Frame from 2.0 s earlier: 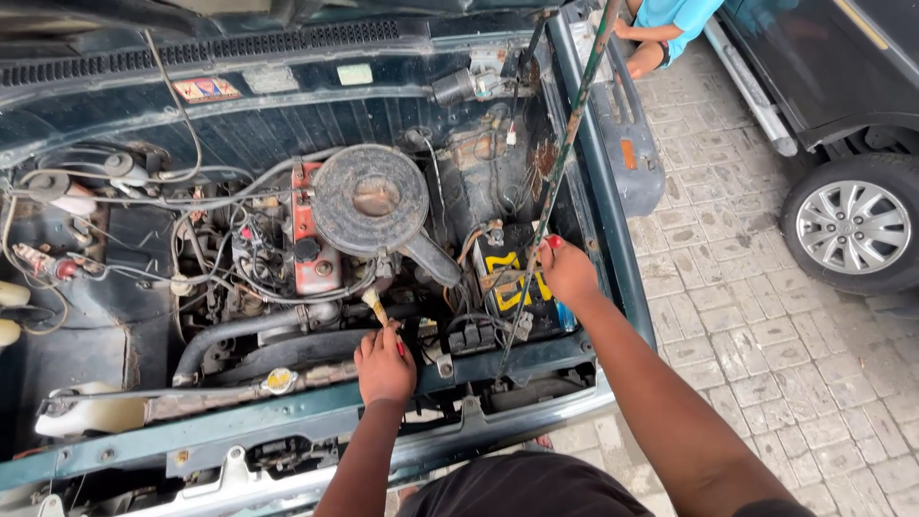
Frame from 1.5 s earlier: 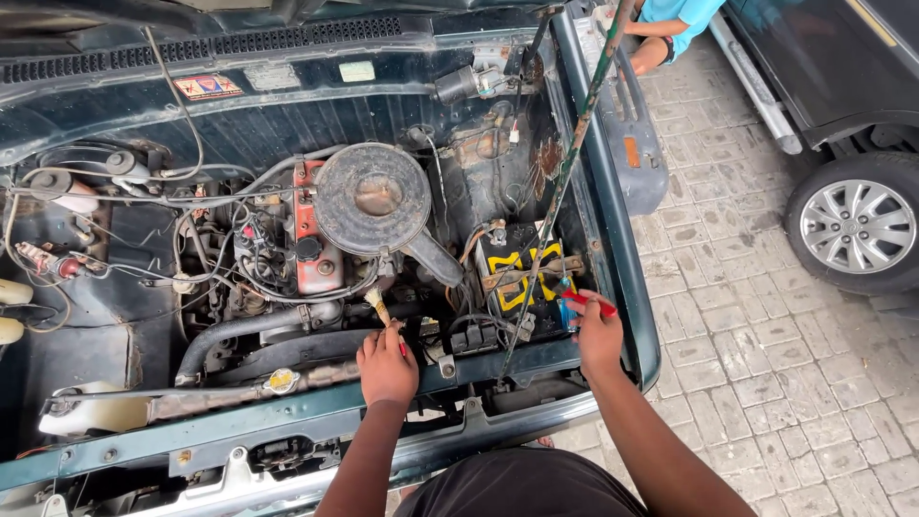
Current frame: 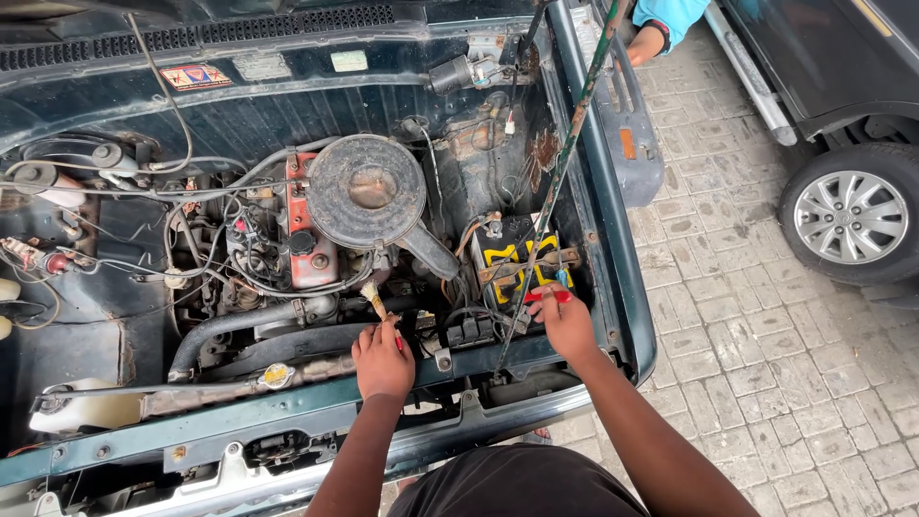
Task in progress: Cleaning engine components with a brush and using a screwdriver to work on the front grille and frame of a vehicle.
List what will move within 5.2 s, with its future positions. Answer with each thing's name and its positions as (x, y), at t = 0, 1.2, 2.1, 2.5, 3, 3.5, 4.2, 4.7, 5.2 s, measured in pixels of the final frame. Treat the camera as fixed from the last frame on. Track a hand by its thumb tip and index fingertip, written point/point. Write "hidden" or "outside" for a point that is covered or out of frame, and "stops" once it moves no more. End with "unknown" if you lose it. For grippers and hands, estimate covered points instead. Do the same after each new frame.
red-handled paintbrush with dark bristles: (543, 296) (545, 293) (558, 292) (566, 285) (577, 287) (555, 296) (551, 290) (549, 295) (582, 307)
right hand: (553, 289)/(536, 293) (554, 291)/(533, 297) (564, 293)/(543, 289) (564, 284)/(556, 291) (581, 287)/(562, 287) (564, 291)/(542, 295) (561, 288)/(537, 290) (558, 294)/(533, 297) (589, 305)/(569, 310)

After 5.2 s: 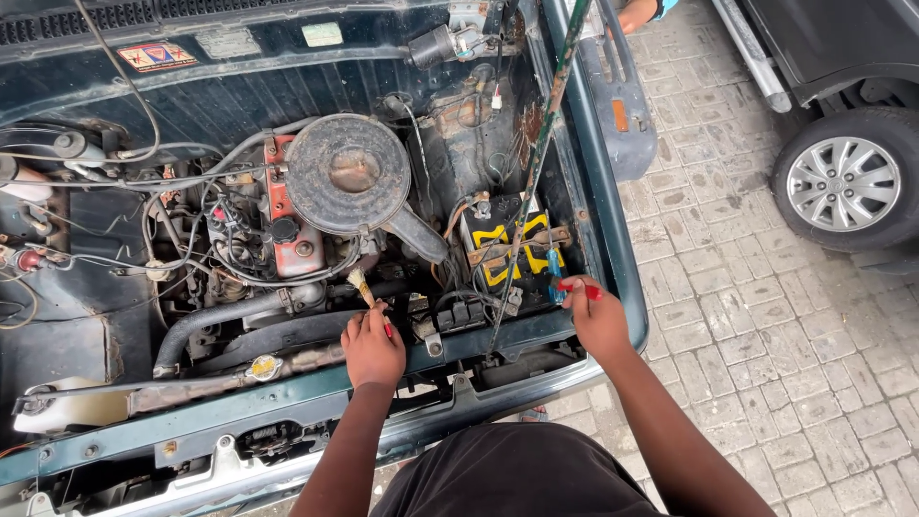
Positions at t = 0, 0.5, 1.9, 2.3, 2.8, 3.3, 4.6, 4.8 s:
red-handled paintbrush with dark bristles: (573, 287) (565, 289) (576, 316) (560, 298) (550, 285) (563, 317) (606, 257) (601, 270)
right hand: (579, 285)/(560, 291) (578, 284)/(554, 290) (583, 311)/(561, 315) (561, 291)/(546, 295) (553, 276)/(537, 291) (573, 310)/(546, 321) (610, 257)/(593, 263) (602, 254)/(593, 283)

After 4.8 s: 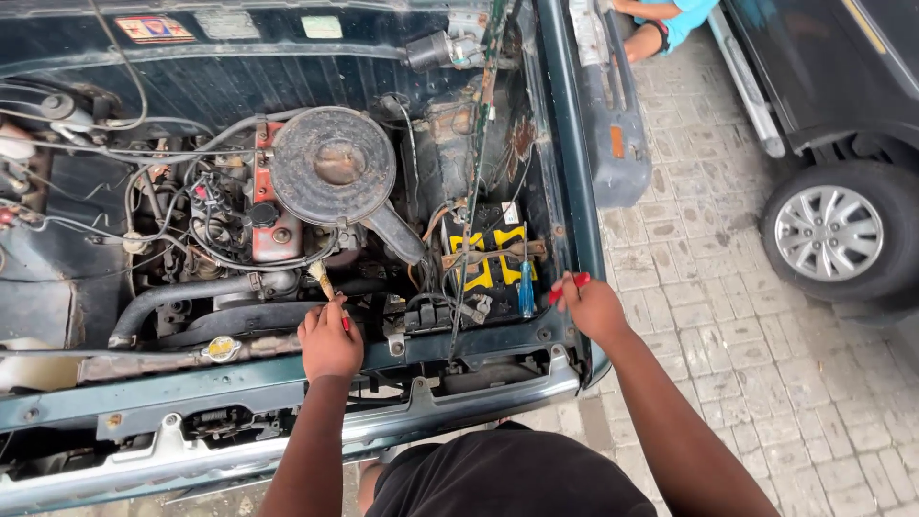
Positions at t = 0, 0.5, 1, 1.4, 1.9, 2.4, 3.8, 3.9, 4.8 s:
wooden paintbrush with pale bristles and red tip: (330, 294) (325, 300) (332, 294) (336, 296) (326, 300) (432, 354) (512, 358) (502, 329) (487, 298)
red-handled paintbrush with dark bristles: (566, 287) (550, 285) (540, 266) (544, 273) (545, 383) (495, 392) (526, 343) (514, 318) (516, 274)
blue-handled screwdriver: (526, 280) (526, 280) (517, 277) (512, 285) (506, 351) (431, 418) (358, 410) (362, 416) (348, 412)
left hand: (347, 319)/(344, 305) (344, 322)/(340, 306) (346, 320)/(344, 303) (350, 322)/(348, 306) (341, 329)/(345, 320) (448, 427)/(453, 388) (377, 396)/(379, 405) (376, 399)/(378, 409) (347, 399)/(365, 402)
right hand: (567, 271)/(557, 299) (545, 287)/(535, 279) (506, 305)/(526, 292) (506, 312)/(526, 298) (507, 393)/(532, 390) (457, 459)/(489, 438) (500, 337)/(504, 338) (495, 317)/(499, 307) (519, 295)/(511, 271)

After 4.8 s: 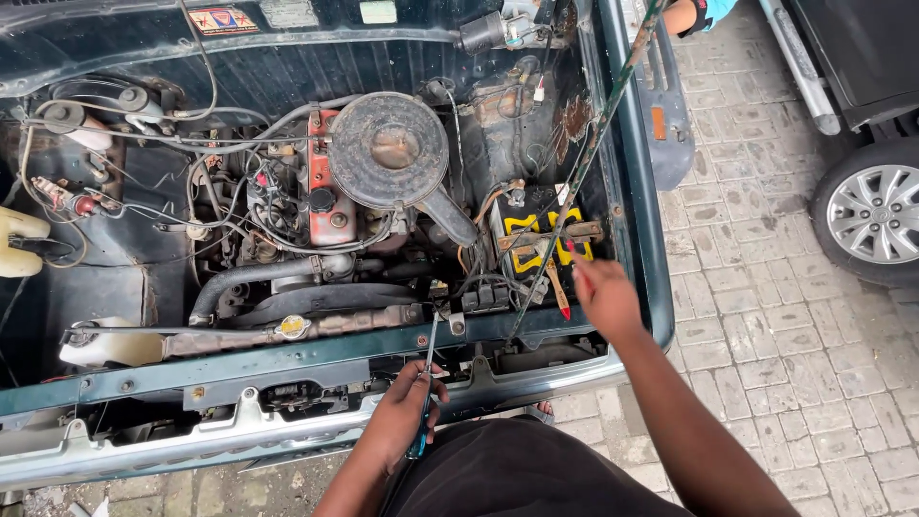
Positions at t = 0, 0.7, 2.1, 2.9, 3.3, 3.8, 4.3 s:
red-handled paintbrush with dark bristles: (574, 254) (572, 278) (570, 268) stops
blue-handled screwdriver: (427, 385) (489, 351) (671, 214) (665, 202) (651, 198) stops
left hand: (427, 372)/(442, 375) (494, 351)/(499, 352) (606, 344)/(590, 312) (582, 368)/(584, 307) stops
right hand: (584, 274)/(576, 250) (581, 317)/(570, 308) (689, 227)/(677, 214) (674, 213)/(667, 203) (662, 198)/(654, 190) (675, 201)/(671, 194) (665, 206)/(661, 197)

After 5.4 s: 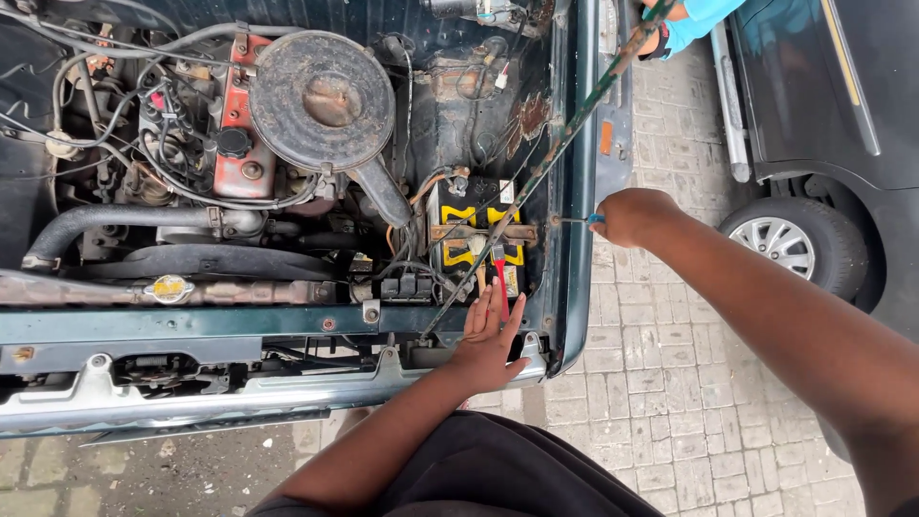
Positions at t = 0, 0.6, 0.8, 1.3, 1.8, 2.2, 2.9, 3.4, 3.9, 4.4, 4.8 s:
blue-handled screwdriver: (593, 220) (593, 217) (592, 218) (587, 217) (572, 293) (409, 372) (421, 372) (414, 360) (412, 365) (378, 363) (391, 357)
left hand: (527, 360)/(524, 297) (521, 355)/(510, 294) (521, 356)/(510, 294) (518, 366)/(511, 301) (415, 385)/(419, 367) (334, 337)/(325, 311) (323, 336)/(317, 306) (323, 336)/(320, 306) (318, 336)/(318, 307) (402, 367)/(414, 351) (405, 367)/(416, 352)
right hand: (596, 227)/(609, 226) (598, 222)/(618, 220) (598, 222)/(625, 224) (599, 221)/(625, 225) (573, 303)/(579, 308) (426, 389)/(416, 359) (429, 383)/(423, 358) (418, 364)/(431, 369) (416, 373)/(431, 370) (380, 361)/(409, 370) (394, 369)/(420, 359)

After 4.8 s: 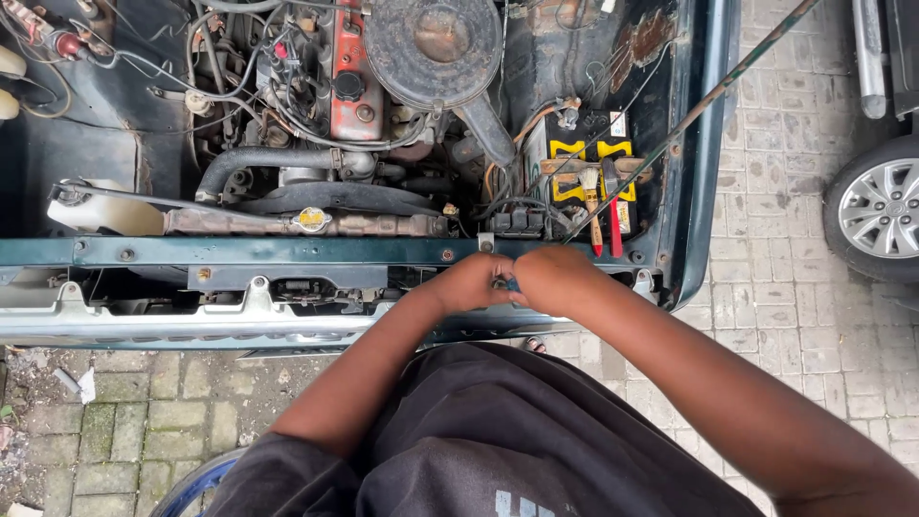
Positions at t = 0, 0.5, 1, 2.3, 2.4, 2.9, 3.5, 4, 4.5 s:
left hand: (527, 292)/(534, 280) (523, 287)/(528, 280) (524, 290)/(531, 287) (527, 293)/(532, 281) (524, 293)/(531, 282) (521, 295)/(525, 291) (519, 291)/(514, 289) (513, 288)/(493, 292) (521, 284)/(518, 281)
right hand: (512, 296)/(534, 288) (516, 286)/(543, 292) (521, 287)/(539, 293) (524, 283)/(546, 296) (526, 279)/(543, 296) (530, 279)/(542, 292) (530, 275)/(540, 287) (529, 276)/(537, 289) (508, 286)/(534, 274)

